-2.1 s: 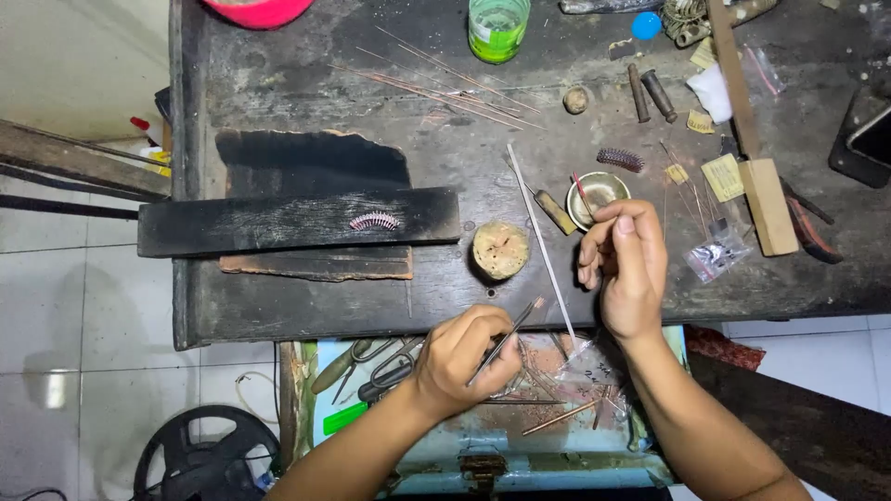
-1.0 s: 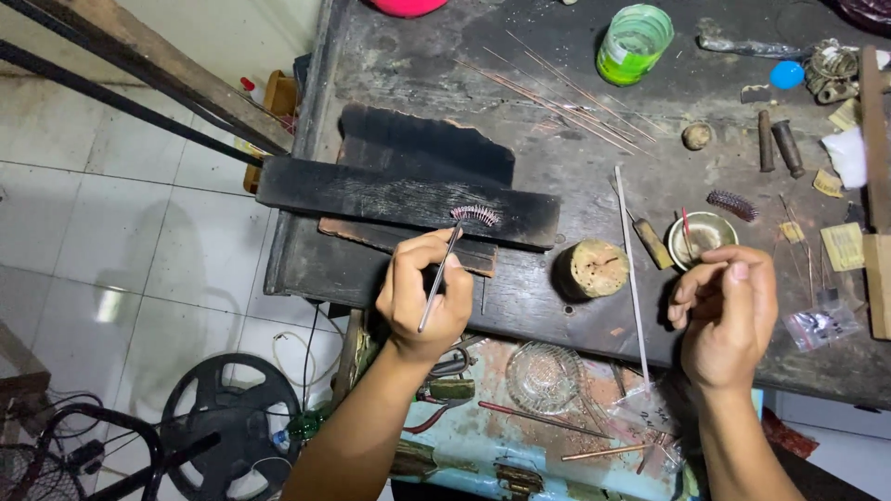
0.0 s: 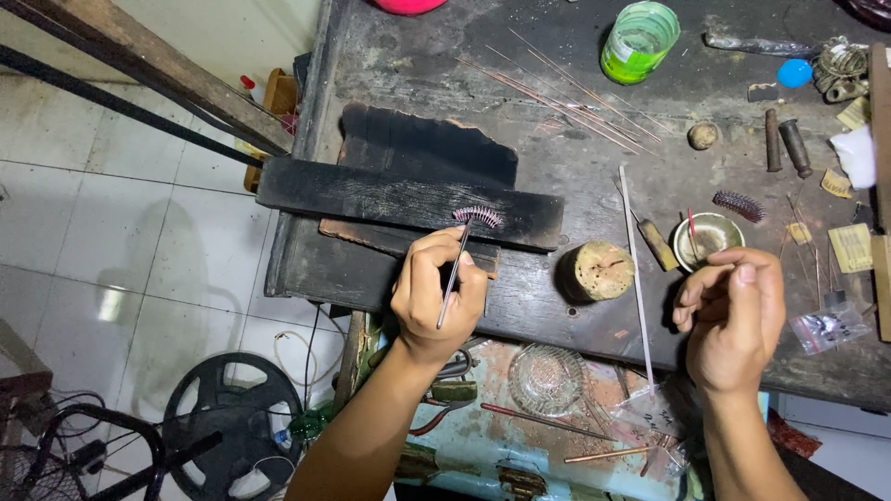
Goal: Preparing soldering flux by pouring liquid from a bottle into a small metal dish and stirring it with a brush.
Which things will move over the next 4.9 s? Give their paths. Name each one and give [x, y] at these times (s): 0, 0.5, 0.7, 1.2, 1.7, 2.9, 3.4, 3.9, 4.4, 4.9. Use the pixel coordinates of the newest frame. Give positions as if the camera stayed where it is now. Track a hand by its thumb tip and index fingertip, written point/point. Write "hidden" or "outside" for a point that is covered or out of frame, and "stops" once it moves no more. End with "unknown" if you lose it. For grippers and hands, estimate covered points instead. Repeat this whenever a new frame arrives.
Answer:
metal tweezers: [454, 273] [456, 272] [455, 274] [455, 274] [519, 364] [585, 366] [509, 373] [451, 279] stops
left hand: [456, 253]/[457, 254] [459, 253]/[459, 253] [460, 254]/[459, 254] [458, 255]/[458, 255] [543, 343]/[539, 332] [607, 357]/[600, 359] [533, 354]/[526, 352] [454, 257]/[453, 262] stops

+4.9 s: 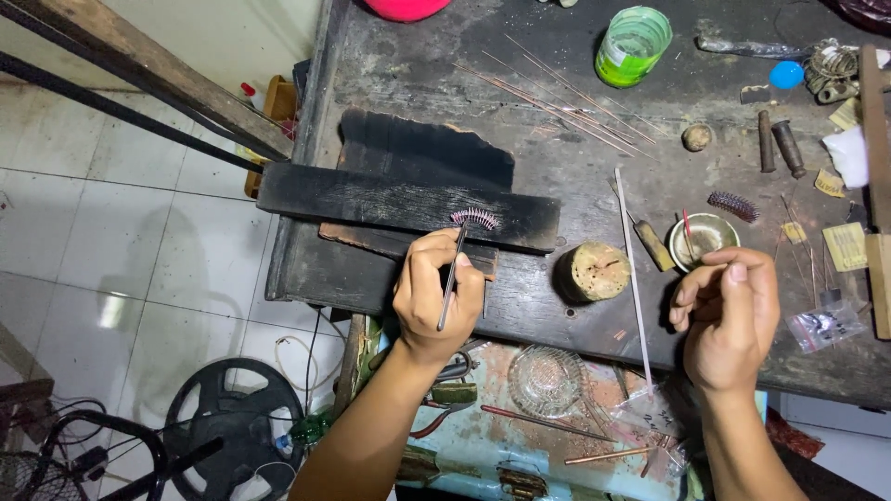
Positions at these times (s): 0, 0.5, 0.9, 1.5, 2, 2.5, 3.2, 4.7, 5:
metal tweezers: [452, 276] [451, 277] [512, 367] [586, 372] [587, 370] [499, 365] [457, 284] [444, 271] [437, 266]
left hand: [454, 255]/[454, 258] [451, 257]/[451, 259] [542, 344]/[530, 335] [598, 369]/[592, 362] [597, 365]/[595, 359] [518, 343]/[506, 344] [457, 263]/[454, 285] [451, 247]/[444, 262] [450, 243]/[442, 252]

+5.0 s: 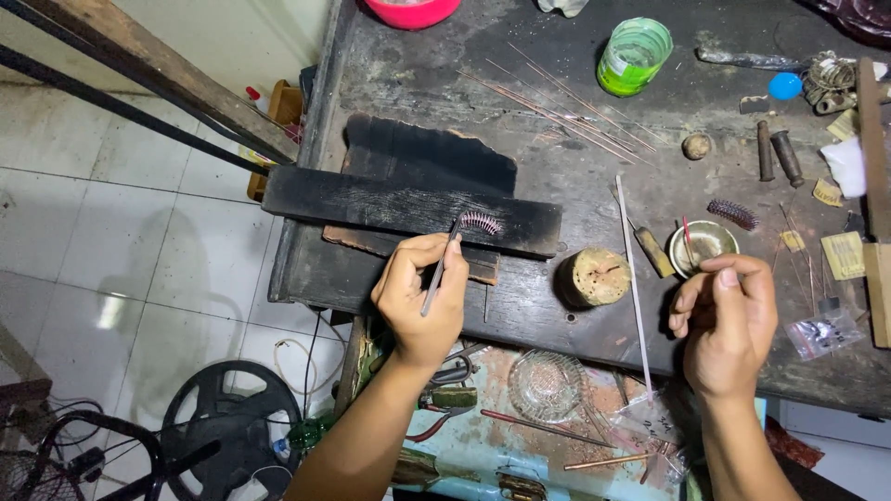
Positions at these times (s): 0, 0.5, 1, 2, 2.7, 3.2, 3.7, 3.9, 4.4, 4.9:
metal tweezers: [440, 269] [433, 261] [432, 261] [430, 261] [520, 364] [586, 380] [587, 376] [588, 376] [588, 376] [566, 384]
left hand: [454, 245]/[446, 254] [450, 240]/[443, 260] [450, 238]/[439, 260] [447, 239]/[439, 261] [545, 349]/[531, 342] [603, 377]/[589, 370] [604, 372]/[593, 368] [603, 373]/[593, 367] [605, 372]/[596, 366] [582, 370]/[573, 369]

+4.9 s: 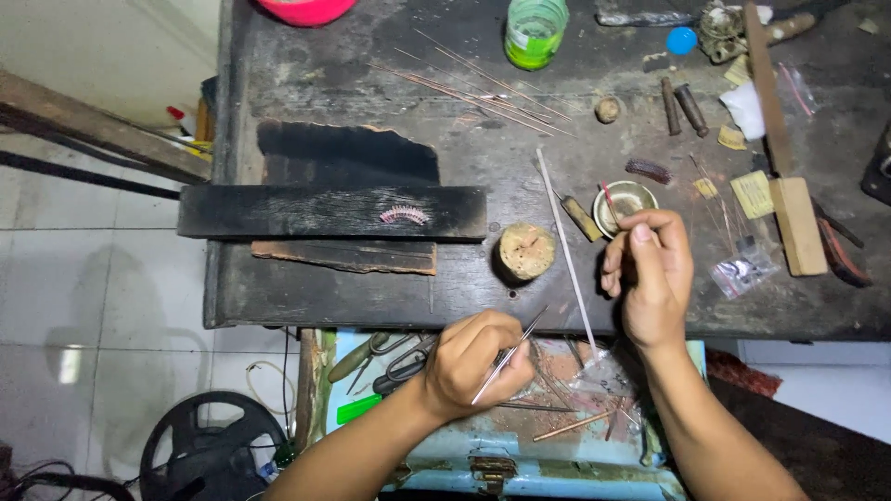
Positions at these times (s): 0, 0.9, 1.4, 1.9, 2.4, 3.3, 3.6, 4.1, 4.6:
metal tweezers: [507, 359] [380, 285] [382, 281] stops
left hand: [520, 343]/[512, 344] [377, 262]/[379, 274] [376, 257]/[380, 272] [378, 256]/[379, 270] [379, 256]/[382, 271] [385, 262]/[386, 274] [386, 261]/[387, 276] [379, 263]/[383, 281] [382, 259]/[386, 274]

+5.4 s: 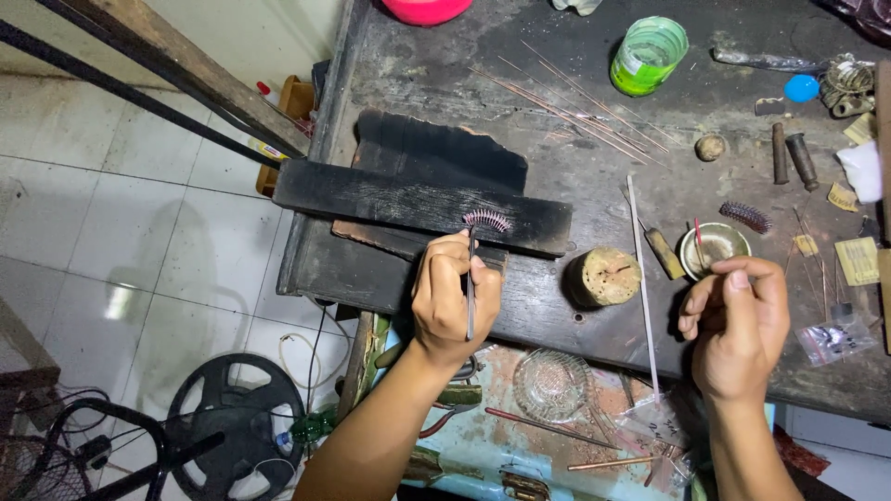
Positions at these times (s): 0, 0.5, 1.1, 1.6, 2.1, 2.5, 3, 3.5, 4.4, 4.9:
metal tweezers: [471, 283] [471, 282] [456, 276] [444, 264] [443, 264] [443, 264] [440, 269] [439, 270] [596, 378] [600, 376]
left hand: [469, 261]/[469, 276] [470, 260]/[470, 275] [462, 250]/[457, 258] [458, 239]/[453, 247] [458, 239]/[452, 248] [457, 240]/[452, 247] [450, 245]/[448, 255] [451, 246]/[447, 254] [615, 375]/[600, 367] [618, 374]/[605, 366]

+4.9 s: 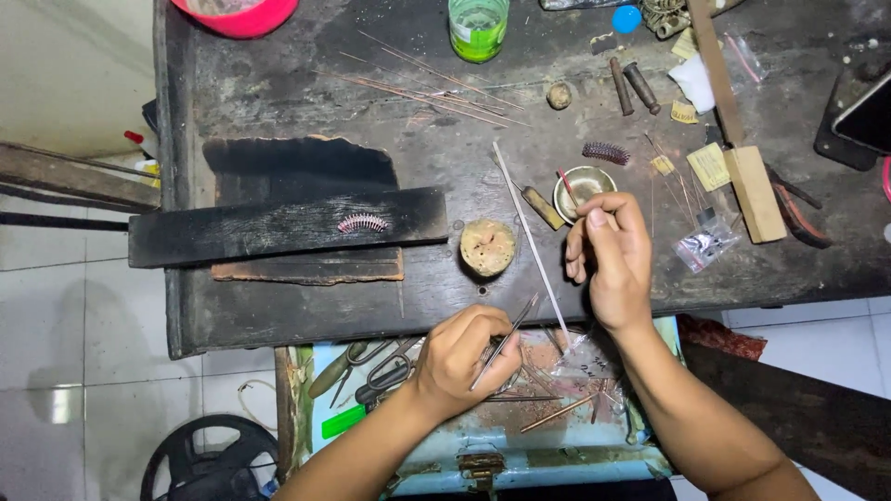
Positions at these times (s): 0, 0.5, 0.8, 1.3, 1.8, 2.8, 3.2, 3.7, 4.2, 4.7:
metal tweezers: [503, 344] [462, 371] [371, 346] [339, 296] [340, 293] [339, 295] [341, 294] [343, 293] [453, 351] [497, 341]
left hand: [518, 336]/[506, 333] [477, 347]/[461, 359] [370, 306]/[376, 318] [330, 275]/[338, 290] [333, 274]/[340, 286] [332, 274]/[339, 286] [334, 271]/[340, 284] [336, 272]/[341, 282] [472, 328]/[460, 340] [511, 331]/[503, 339]

